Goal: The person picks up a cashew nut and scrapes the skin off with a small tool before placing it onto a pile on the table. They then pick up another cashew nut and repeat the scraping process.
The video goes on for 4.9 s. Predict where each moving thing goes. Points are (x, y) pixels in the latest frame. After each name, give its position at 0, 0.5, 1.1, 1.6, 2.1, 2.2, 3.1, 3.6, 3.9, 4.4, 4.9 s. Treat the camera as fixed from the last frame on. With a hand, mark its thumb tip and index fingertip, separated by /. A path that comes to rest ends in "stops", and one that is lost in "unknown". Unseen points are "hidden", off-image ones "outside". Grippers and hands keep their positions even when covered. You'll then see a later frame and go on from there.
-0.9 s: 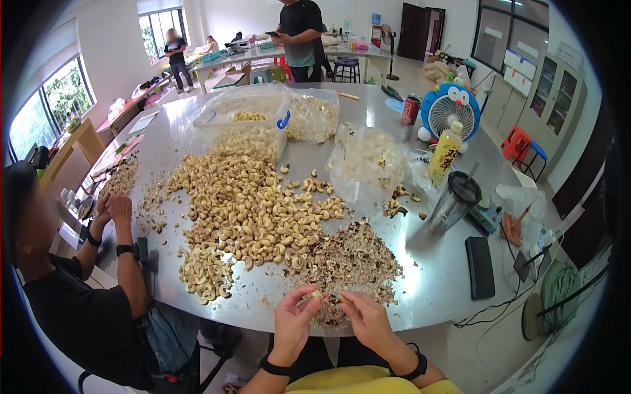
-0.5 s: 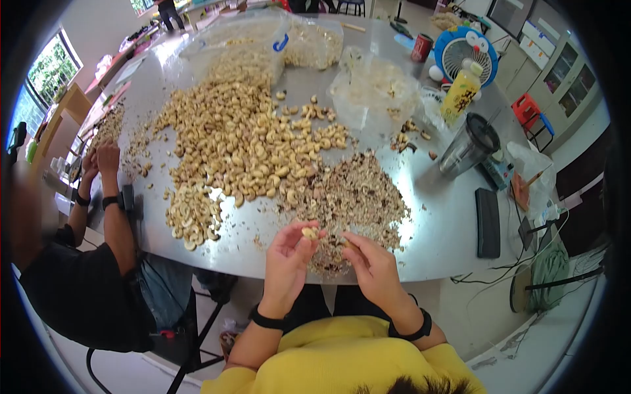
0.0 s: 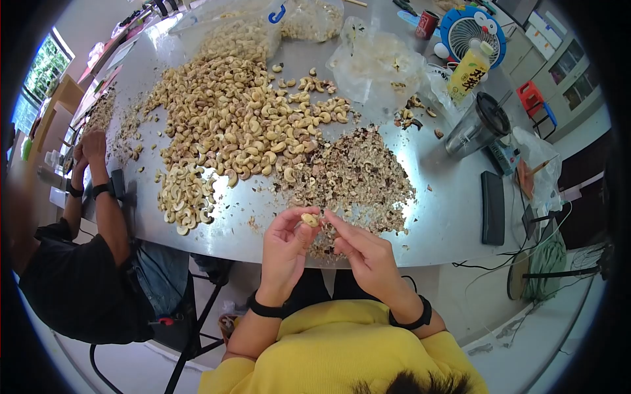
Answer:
small metal scraping tool: (324, 221) (323, 230) stops
left hand: (306, 225)/(307, 211) (317, 234)/(309, 215) stops
right hand: (340, 244)/(331, 211) (346, 254)/(327, 219) (343, 252)/(325, 223) (347, 251)/(324, 224) (342, 253)/(324, 222) (341, 252)/(324, 222) (344, 251)/(327, 219) (338, 254)/(326, 220) stops

